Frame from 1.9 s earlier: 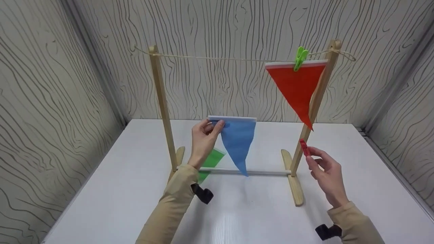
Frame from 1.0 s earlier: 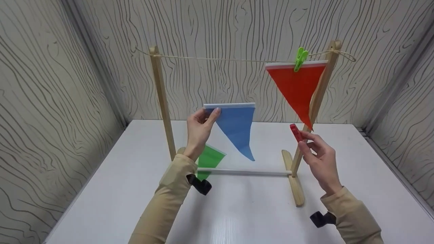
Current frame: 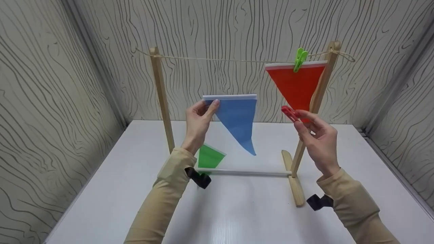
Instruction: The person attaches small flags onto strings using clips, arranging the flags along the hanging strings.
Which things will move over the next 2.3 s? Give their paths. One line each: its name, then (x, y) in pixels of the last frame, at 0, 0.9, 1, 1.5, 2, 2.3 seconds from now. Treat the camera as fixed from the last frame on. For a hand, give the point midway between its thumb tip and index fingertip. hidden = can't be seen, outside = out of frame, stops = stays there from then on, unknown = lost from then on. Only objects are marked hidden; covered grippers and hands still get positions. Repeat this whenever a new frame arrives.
blue triangular flag: (238, 117) (239, 107) (239, 106) (241, 101) (242, 99) (243, 97)
red clothespin: (290, 115) (280, 92) (277, 90) (272, 75) (270, 68) (266, 62)
left hand: (224, 109) (224, 98) (224, 98) (226, 93) (227, 89) (227, 88)
right hand: (300, 125) (291, 100) (290, 97) (288, 83) (285, 70) (278, 62)

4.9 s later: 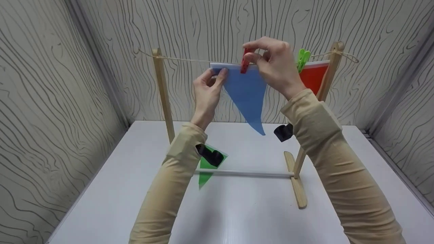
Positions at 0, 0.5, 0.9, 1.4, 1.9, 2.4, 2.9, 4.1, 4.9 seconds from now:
left hand: (232, 77) (231, 79) (228, 82) (224, 88) (220, 107) (216, 137) (215, 157) (213, 175) (213, 183)
right hand: (250, 58) (249, 59) (251, 61) (255, 64) (263, 79) (274, 124) (283, 154) (333, 183) (328, 187)

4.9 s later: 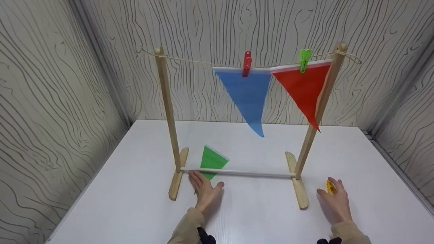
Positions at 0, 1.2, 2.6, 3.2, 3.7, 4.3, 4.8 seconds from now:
green triangular flag: (212, 163) (220, 175) (221, 179) (220, 183) (219, 184) (218, 188) (219, 188)
left hand: (214, 182) (219, 190) (221, 191) (220, 189) (221, 185) (222, 189) (225, 187)
right hand: (330, 188) (338, 193) (333, 198) stops

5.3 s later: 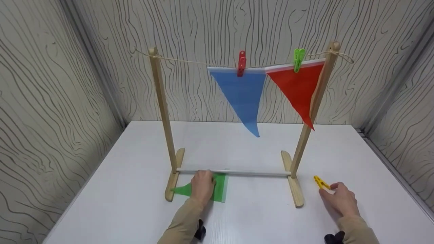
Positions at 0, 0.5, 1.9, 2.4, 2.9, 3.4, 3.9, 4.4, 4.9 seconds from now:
green triangular flag: (216, 188) (215, 189) (206, 193) (208, 192) (210, 185) (211, 182) (211, 174) (210, 174) (210, 170)
yellow clothespin: (322, 183) (322, 183) (322, 183) (322, 183) (322, 183) (322, 183) (321, 181) (316, 178) (316, 171)
left hand: (220, 186) (220, 184) (214, 187) (215, 182) (216, 181) (214, 174) (212, 168) (209, 163) (207, 159)
right hand: (331, 195) (331, 196) (330, 195) (331, 196) (331, 196) (331, 196) (331, 193) (326, 188) (324, 182)

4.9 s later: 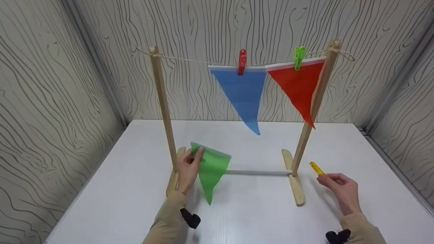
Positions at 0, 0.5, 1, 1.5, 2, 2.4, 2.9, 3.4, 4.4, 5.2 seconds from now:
green triangular flag: (211, 169) (211, 170) (206, 159) (207, 156) (204, 152) (205, 143) (206, 133) (203, 130) (198, 118) (195, 106)
yellow clothespin: (317, 169) (314, 165) (306, 162) (299, 160) (288, 155) (282, 144) (269, 130) (259, 118) (243, 92) (220, 69)
left hand: (208, 158) (206, 150) (203, 147) (201, 144) (200, 139) (198, 135) (195, 128) (192, 124) (186, 110) (181, 96)
right hand: (325, 180) (322, 177) (315, 174) (308, 172) (298, 167) (292, 158) (284, 141) (275, 127) (256, 95) (231, 71)

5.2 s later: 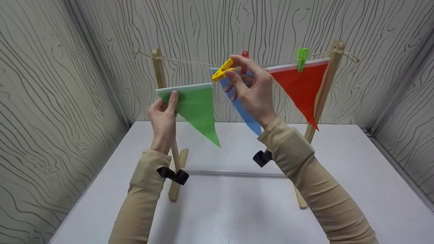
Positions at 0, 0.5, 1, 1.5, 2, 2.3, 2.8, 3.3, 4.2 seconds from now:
green triangular flag: (197, 108) (193, 102) (193, 97) (193, 93) stops
yellow clothespin: (222, 71) (211, 60) (204, 54) (194, 51) (191, 52) (191, 54) (188, 57) (188, 58) (185, 62)
left hand: (183, 98) (179, 91) (177, 86) (177, 82) (177, 79) (177, 78) (177, 77) stops
right hand: (233, 73) (219, 62) (211, 54) (202, 50) (198, 51) (199, 52) (195, 55) (194, 56) (190, 59)

